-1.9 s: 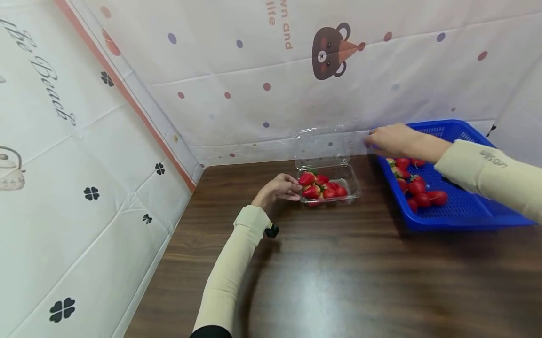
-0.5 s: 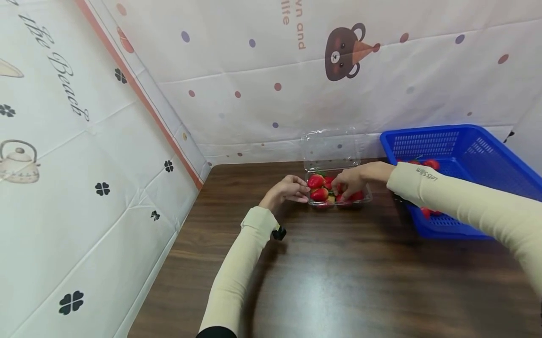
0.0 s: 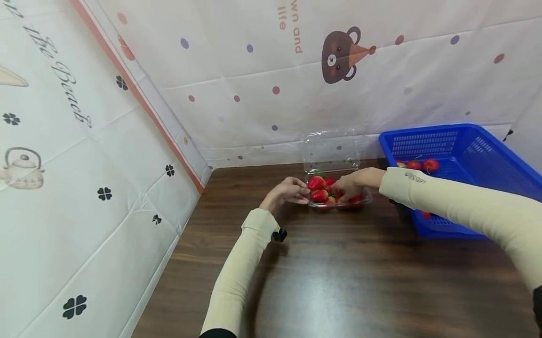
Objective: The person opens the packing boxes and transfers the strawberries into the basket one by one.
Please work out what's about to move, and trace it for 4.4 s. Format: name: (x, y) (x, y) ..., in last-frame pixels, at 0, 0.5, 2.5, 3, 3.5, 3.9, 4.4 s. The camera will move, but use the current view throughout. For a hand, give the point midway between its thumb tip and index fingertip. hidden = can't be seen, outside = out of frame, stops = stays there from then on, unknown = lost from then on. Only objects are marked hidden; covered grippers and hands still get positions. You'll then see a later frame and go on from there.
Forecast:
red strawberry: (338, 195) (339, 196) (445, 181) (448, 186) hidden hidden hidden
red strawberry with pale shoulder: (356, 198) (356, 198) (356, 198) (356, 198) (346, 192) (341, 188) (341, 186)
right hand: (341, 201) (340, 200) (434, 169) unknown

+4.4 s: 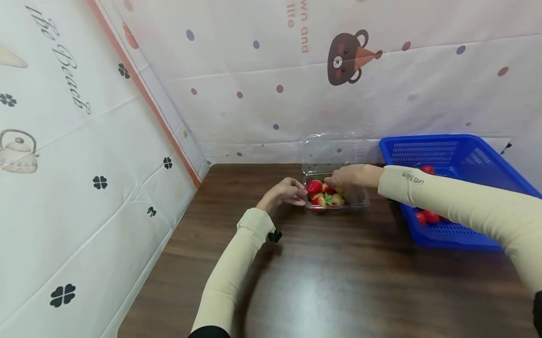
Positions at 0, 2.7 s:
right hand: (340, 191) (341, 205)

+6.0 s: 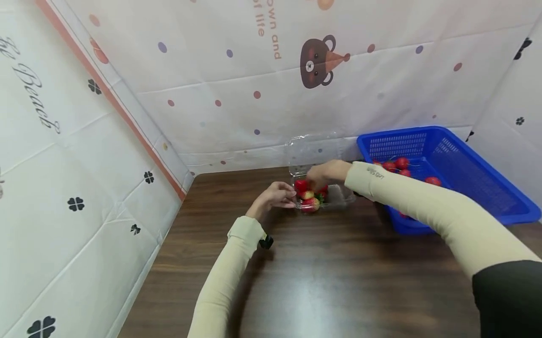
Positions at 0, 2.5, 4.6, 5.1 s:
red and yellow strawberry: (307, 194) (307, 194) (396, 182) hidden
red strawberry with green leaves: (322, 190) (434, 205) stops
right hand: (320, 191) (348, 173) (398, 193) (355, 166)

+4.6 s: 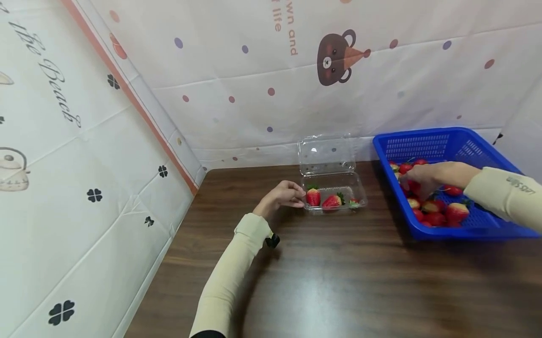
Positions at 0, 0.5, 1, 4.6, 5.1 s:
small green strawberry top: (354, 204) (354, 204) (354, 204) (407, 154) hidden
right hand: (417, 197) (372, 167) (333, 208) (409, 157) unknown

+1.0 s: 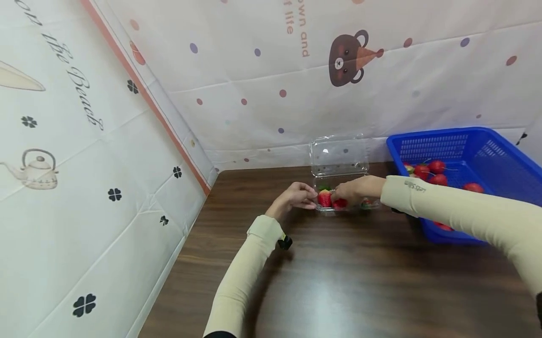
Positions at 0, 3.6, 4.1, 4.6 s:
small green strawberry top: (365, 205) (422, 155) hidden hidden
right hand: (345, 209) (425, 157) unknown

